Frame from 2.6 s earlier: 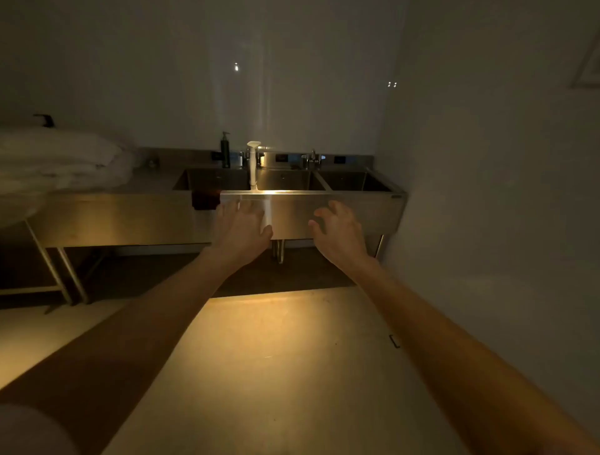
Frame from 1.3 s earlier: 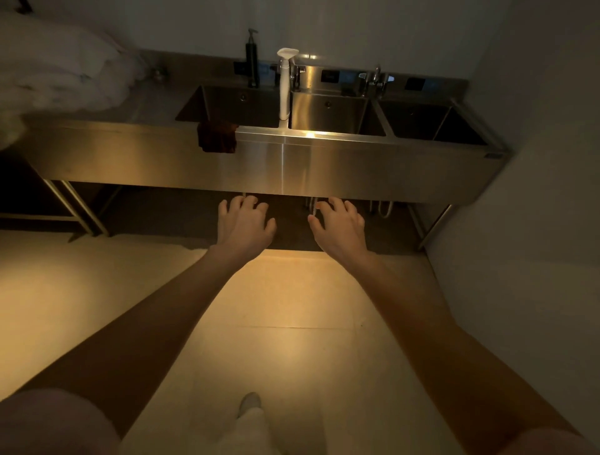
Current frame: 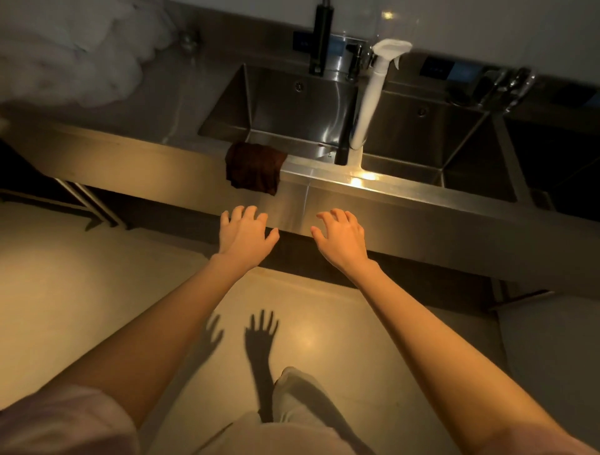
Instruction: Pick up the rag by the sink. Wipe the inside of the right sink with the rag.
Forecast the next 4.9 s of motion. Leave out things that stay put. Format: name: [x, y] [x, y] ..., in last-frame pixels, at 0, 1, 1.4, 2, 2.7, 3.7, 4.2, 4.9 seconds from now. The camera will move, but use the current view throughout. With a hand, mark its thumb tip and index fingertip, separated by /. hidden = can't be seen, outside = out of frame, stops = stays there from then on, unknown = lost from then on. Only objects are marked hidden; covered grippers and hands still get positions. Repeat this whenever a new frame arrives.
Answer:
dark brown rag: [255, 167] [255, 167] [255, 167] [252, 167] [253, 164] [252, 132] [309, 197] [369, 330]
left hand: [274, 227]/[264, 215] [217, 154]/[215, 148] [228, 140]/[230, 134] [236, 131]/[238, 125] [222, 130]/[232, 127] [242, 103]/[255, 98] [294, 152]/[307, 146] [380, 278]/[398, 271]
right hand: [314, 226]/[320, 214] [248, 158]/[258, 146] [239, 153]/[259, 139] [236, 160]/[253, 143] [239, 169]/[247, 155] [250, 119]/[259, 115] [310, 185]/[324, 178] [382, 338]/[398, 328]

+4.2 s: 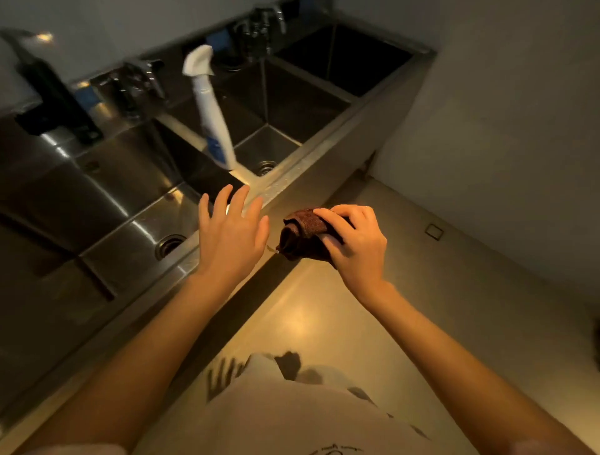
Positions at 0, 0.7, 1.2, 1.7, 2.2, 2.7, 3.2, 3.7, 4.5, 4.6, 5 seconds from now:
dark brown rag: [307, 235] [433, 258] [432, 176] [435, 141] [464, 87] [455, 61] [423, 3] [381, 18] [330, 70] [326, 76] [312, 95]
left hand: [262, 219]/[257, 202] [415, 225]/[407, 209] [412, 149]/[409, 141] [414, 115]/[409, 111] [443, 74]/[430, 75] [431, 52]/[423, 52] outside [362, 21]/[352, 21] [319, 61]/[308, 68] [316, 63]/[306, 69] [311, 66]/[303, 73]
right hand: [324, 225]/[321, 210] [455, 253]/[454, 236] [445, 169]/[451, 156] [447, 129]/[451, 120] [474, 77]/[476, 69] [464, 46]/[461, 41] outside [383, 7]/outside [331, 64]/[326, 61] [326, 69]/[320, 66] [310, 88]/[305, 85]

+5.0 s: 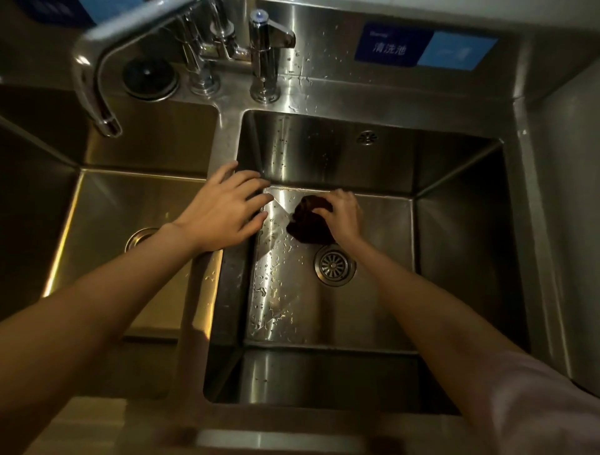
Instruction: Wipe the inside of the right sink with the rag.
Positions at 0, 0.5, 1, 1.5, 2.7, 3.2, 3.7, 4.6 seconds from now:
dark brown rag: [312, 220] [314, 217] [316, 216] [306, 223] [287, 212] [281, 213] [280, 225] [289, 221]
left hand: [265, 213]/[262, 200] [267, 209]/[267, 197] [269, 209]/[271, 201] [268, 211]/[270, 206] [267, 208]/[265, 210] [268, 210]/[266, 211] [268, 210]/[266, 210] [269, 213]/[274, 204]
right hand: [315, 209]/[318, 195] [319, 203]/[319, 189] [305, 233]/[308, 206] [298, 234]/[302, 215] [278, 212]/[276, 194] [276, 218]/[274, 203] [273, 236]/[271, 221] [284, 230]/[283, 215]

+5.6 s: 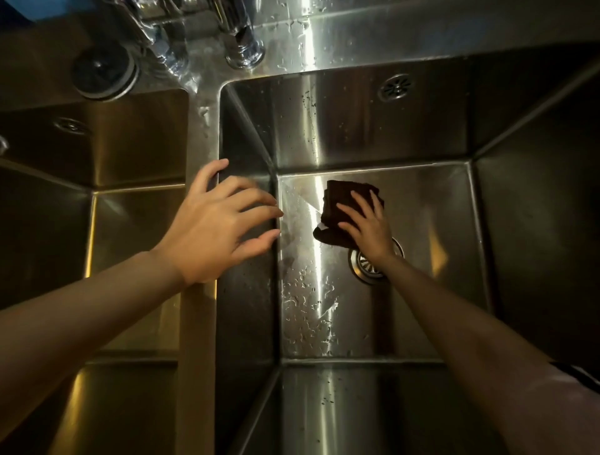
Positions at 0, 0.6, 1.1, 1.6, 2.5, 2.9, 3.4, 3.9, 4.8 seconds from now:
dark brown rag: [349, 213] [361, 200] [376, 198] [387, 194] [352, 198] [306, 201] [328, 203] [415, 200] [402, 199]
right hand: [343, 223]/[341, 206] [358, 202]/[356, 188] [371, 199]/[370, 184] [381, 195]/[383, 182] [342, 201]/[346, 188] [292, 205]/[295, 192] [328, 213]/[322, 198] [402, 208]/[413, 196] [399, 206]/[400, 189]

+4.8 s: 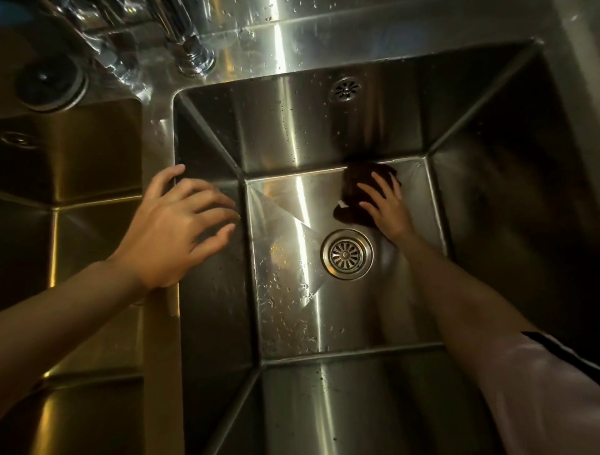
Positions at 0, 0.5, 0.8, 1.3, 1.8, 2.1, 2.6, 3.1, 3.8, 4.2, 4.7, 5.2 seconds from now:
dark brown rag: [367, 195] [346, 197] [321, 204] [387, 190] [372, 191] [394, 186] [383, 209] [402, 183] [399, 176] [382, 195] [402, 210] [374, 232]
right hand: [365, 203]/[364, 186] [333, 204]/[339, 191] [325, 217]/[315, 201] [379, 200]/[385, 185] [364, 203]/[367, 188] [395, 194]/[394, 177] [369, 211]/[379, 204] [397, 186]/[406, 174] [393, 174]/[409, 164] [374, 207]/[380, 190] [400, 222]/[406, 203] [367, 244]/[371, 223]

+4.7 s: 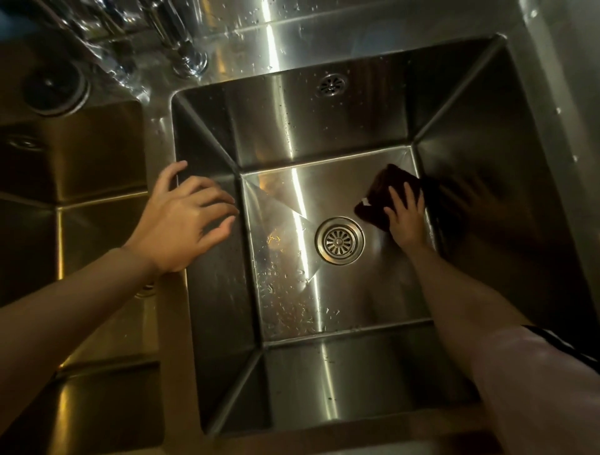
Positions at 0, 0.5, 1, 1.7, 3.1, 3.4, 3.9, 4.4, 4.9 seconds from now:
dark brown rag: [390, 197] [364, 219] [401, 241] [357, 208] [285, 236] [276, 222] [288, 259] [289, 287] [280, 260]
left hand: [232, 215]/[234, 208] [232, 212]/[233, 208] [231, 214]/[232, 207] [234, 216]/[237, 204] [230, 207]/[231, 199] stops
right hand: [389, 209]/[393, 191] [358, 230]/[362, 210] [384, 243]/[403, 235] [349, 222]/[353, 201] [292, 245]/[278, 231] [275, 236]/[264, 218] [298, 266]/[281, 256] [300, 300]/[284, 294] [280, 274]/[264, 259]

